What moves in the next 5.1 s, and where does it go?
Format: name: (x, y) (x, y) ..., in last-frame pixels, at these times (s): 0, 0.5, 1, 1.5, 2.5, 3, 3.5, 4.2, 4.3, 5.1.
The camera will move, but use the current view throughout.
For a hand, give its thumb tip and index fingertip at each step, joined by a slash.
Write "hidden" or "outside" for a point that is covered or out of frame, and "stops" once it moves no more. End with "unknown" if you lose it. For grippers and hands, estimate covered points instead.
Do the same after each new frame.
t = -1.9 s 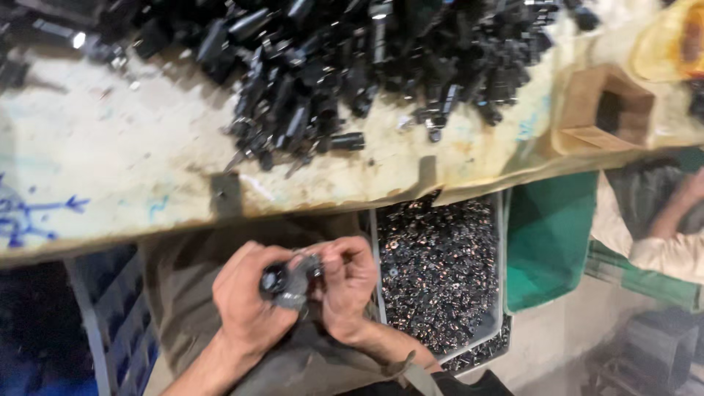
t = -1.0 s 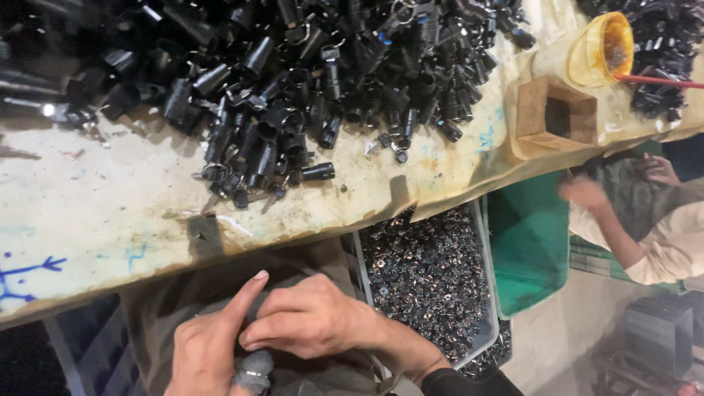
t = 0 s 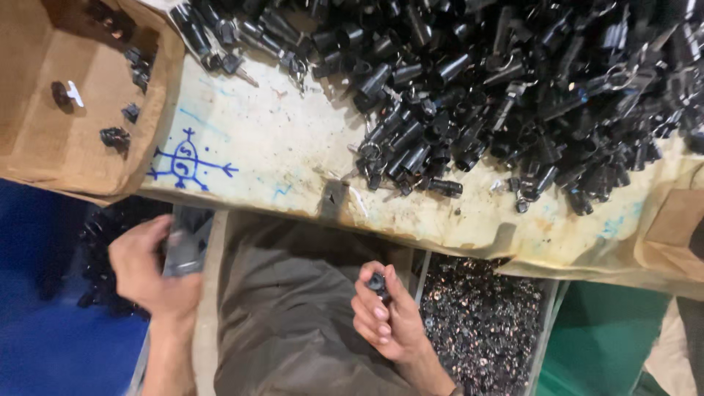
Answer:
black lock barrel with keys: (262, 40) (290, 91) (361, 296) hidden hidden hidden hidden hidden hidden hidden
black lock barrel with keys: hidden hidden hidden hidden (302, 102) (336, 275) (360, 302) hidden hidden hidden
small round black switch insert: (377, 283) (417, 279) (418, 306) hidden hidden hidden hidden hidden hidden hidden
small round black switch insert: hidden hidden hidden hidden (427, 281) (405, 288) (366, 301) hidden hidden hidden
small round black switch insert: hidden hidden hidden hidden hidden hidden hidden (366, 312) (373, 294) (394, 293)
left hand: (176, 226)/(164, 216) (276, 112)/(286, 79) (377, 311)/(380, 269) (349, 357)/(401, 273) (285, 116)/(301, 89) (360, 292)/(357, 275) (357, 329)/(390, 250) (213, 247)/(187, 223) (300, 248)/(279, 212) (365, 283)/(362, 233)
right hand: (393, 265)/(367, 278) (428, 284)/(418, 264) (425, 322)/(442, 300) (368, 322)/(371, 314) (441, 287)/(427, 264) (426, 286)/(417, 278) (363, 313)/(369, 299) (378, 302)/(352, 318) (394, 285)/(363, 288) (407, 307)/(402, 287)

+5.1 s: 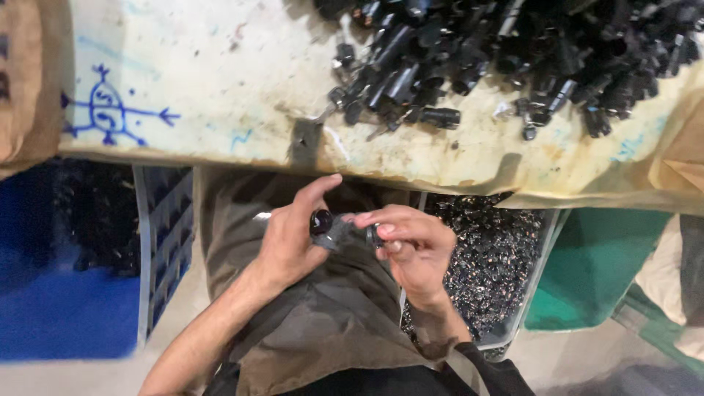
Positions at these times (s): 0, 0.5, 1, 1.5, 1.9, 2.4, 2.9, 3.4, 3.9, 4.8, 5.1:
black lock barrel with keys: (321, 222) (344, 249) (330, 238) hidden hidden hidden hidden hidden hidden hidden hidden
black lock barrel with keys: hidden hidden hidden hidden hidden (307, 107) (362, 253) (359, 249) hidden hidden hidden
small round black switch insert: (375, 234) (352, 246) hidden hidden hidden hidden hidden hidden hidden hidden hidden
small round black switch insert: hidden hidden hidden hidden hidden (530, 280) (390, 232) (369, 242) hidden hidden hidden
small round black switch insert: hidden hidden hidden hidden hidden hidden hidden hidden hidden (429, 235) (409, 235)
left hand: (345, 224)/(335, 169) (349, 267)/(369, 185) (303, 283)/(332, 194) (256, 221)/(216, 184) (387, 66)/(417, 13) (383, 114)/(372, 96) (369, 260)/(376, 230) (368, 267)/(386, 203) (338, 287)/(388, 208) (353, 86)/(365, 46) (370, 77)/(363, 25)
right hand: (390, 247)/(385, 227) (353, 258)/(364, 249) (335, 265)/(333, 249) (452, 192)/(488, 192) (464, 217)/(474, 207) (556, 263)/(562, 245) (396, 245)/(402, 224) (362, 258)/(371, 246) (358, 263)/(362, 251) (447, 222)/(411, 235) (428, 235)/(412, 221)

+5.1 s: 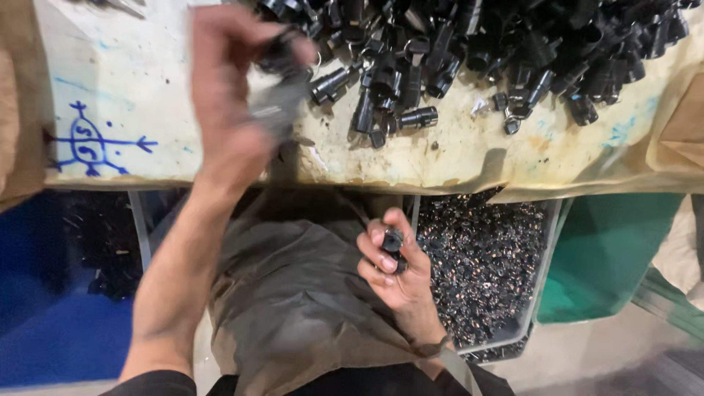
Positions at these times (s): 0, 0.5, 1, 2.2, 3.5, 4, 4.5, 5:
black lock barrel with keys: (282, 53) (335, 259) (233, 252) hidden hidden hidden hidden hidden
black lock barrel with keys: (332, 85) (332, 85) (332, 85) (325, 242) (125, 230) hidden hidden hidden
black lock barrel with keys: hidden (364, 110) (364, 110) (364, 110) (364, 110) (351, 182) (339, 248) (347, 250)
small round black switch insert: hidden hidden hidden hidden (373, 232) (423, 239) (363, 256) (352, 246)
left hand: (313, 91)/(298, 42) (338, 277)/(352, 197) (258, 278)/(257, 205) (350, 251)/(341, 207) (159, 225)/(130, 217) (343, 104)/(357, 68) (363, 262)/(352, 211) (338, 270)/(368, 177)
right hand: (411, 237)/(393, 225) (341, 264)/(345, 250) (342, 266)/(337, 243) (391, 260)/(397, 225) (394, 218)/(359, 212) (437, 245)/(421, 225) (369, 268)/(380, 248) (351, 249)/(358, 242)

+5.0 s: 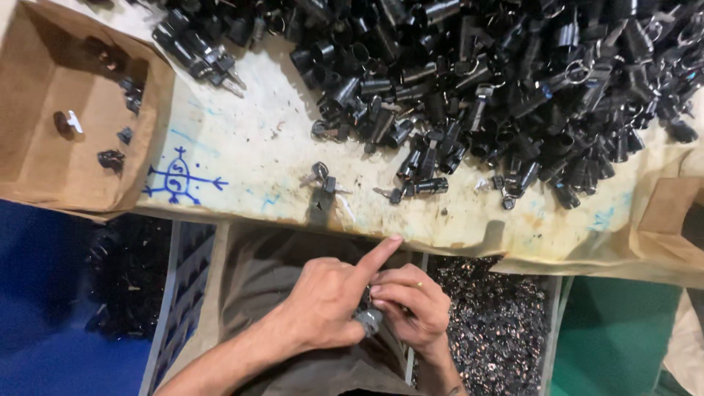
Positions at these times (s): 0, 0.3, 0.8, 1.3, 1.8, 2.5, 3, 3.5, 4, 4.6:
black lock barrel with keys: hidden hidden hidden hidden (388, 123) (360, 301) hidden hidden hidden hidden
small round black switch insert: hidden hidden hidden (422, 260) (419, 298) (368, 298) hidden hidden hidden hidden
small round black switch insert: hidden hidden hidden hidden hidden hidden hidden (392, 282) (410, 280) (404, 279)
left hand: (355, 317)/(391, 233) (356, 301)/(380, 225) (349, 327)/(383, 243) (182, 270)/(149, 240) (393, 152)/(373, 117) (363, 325)/(369, 252) (324, 334)/(363, 267) (183, 217)/(163, 207) (325, 110)/(344, 86) (355, 144)/(369, 125)
right hand: (371, 295)/(378, 289) (371, 288)/(377, 283) (369, 312)/(367, 298) (433, 268)/(419, 250) (439, 300)/(403, 276) (363, 314)/(374, 299) (358, 315)/(361, 301) (406, 275)/(384, 277) (419, 286)/(411, 260) (421, 282)/(411, 265)

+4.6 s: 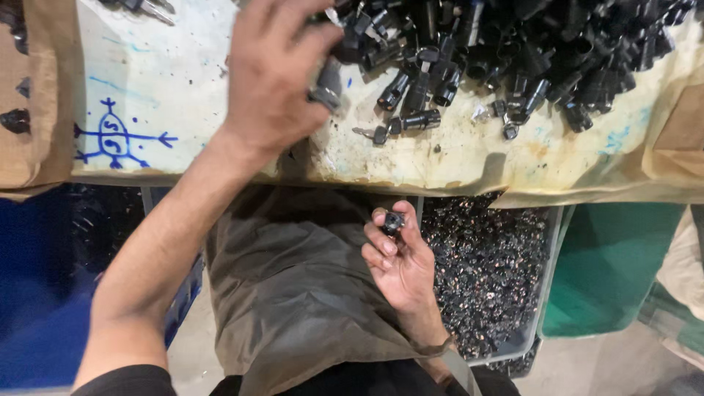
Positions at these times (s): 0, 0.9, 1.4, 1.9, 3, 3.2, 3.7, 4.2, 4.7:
black lock barrel with keys: (343, 46) (310, 234) (331, 251) hidden hidden hidden hidden hidden hidden
black lock barrel with keys: hidden hidden hidden hidden hidden (234, 46) (336, 248) (171, 238) hidden
small round black switch insert: (393, 222) (400, 225) (383, 235) hidden hidden hidden hidden hidden hidden
small round black switch insert: hidden hidden hidden hidden (389, 244) (387, 233) (344, 244) hidden hidden
left hand: (320, 68)/(333, 40) (307, 217)/(322, 224) (343, 256)/(338, 233) (344, 283)/(370, 203) unknown
right hand: (412, 224)/(400, 207) (420, 224)/(406, 213) (398, 237)/(398, 221) (354, 269)/(354, 255) (399, 248)/(393, 230) (405, 234)/(399, 228) (350, 251)/(356, 242) (371, 227)/(373, 200) (373, 231)/(351, 235)

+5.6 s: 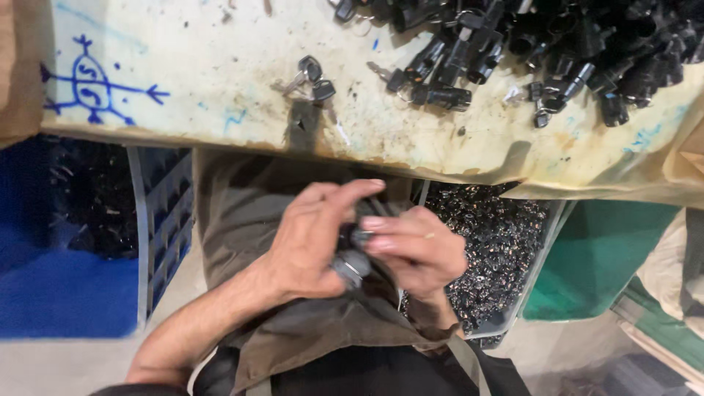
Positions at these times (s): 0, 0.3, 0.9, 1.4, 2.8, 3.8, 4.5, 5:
black lock barrel with keys: (449, 98) (449, 98) (449, 98) (449, 98) (449, 98) (449, 98) (371, 108) (324, 202)
small round black switch insert: hidden hidden hidden hidden (461, 242) (390, 227) (428, 222) (405, 230)
left hand: (354, 251)/(364, 184) (333, 298)/(391, 208) (151, 165)/(104, 151) (345, 3)/outside (402, 49)/(412, 25) (115, 165)/(78, 154) (390, 134)/(373, 99) (332, 223)/(339, 193)
right hand: (371, 250)/(383, 239) (362, 270)/(361, 255) (456, 182)/(497, 174) (467, 203)/(475, 195) (481, 234)/(466, 225) (410, 213)/(390, 205) (447, 221)/(433, 207) (429, 221)/(416, 210)

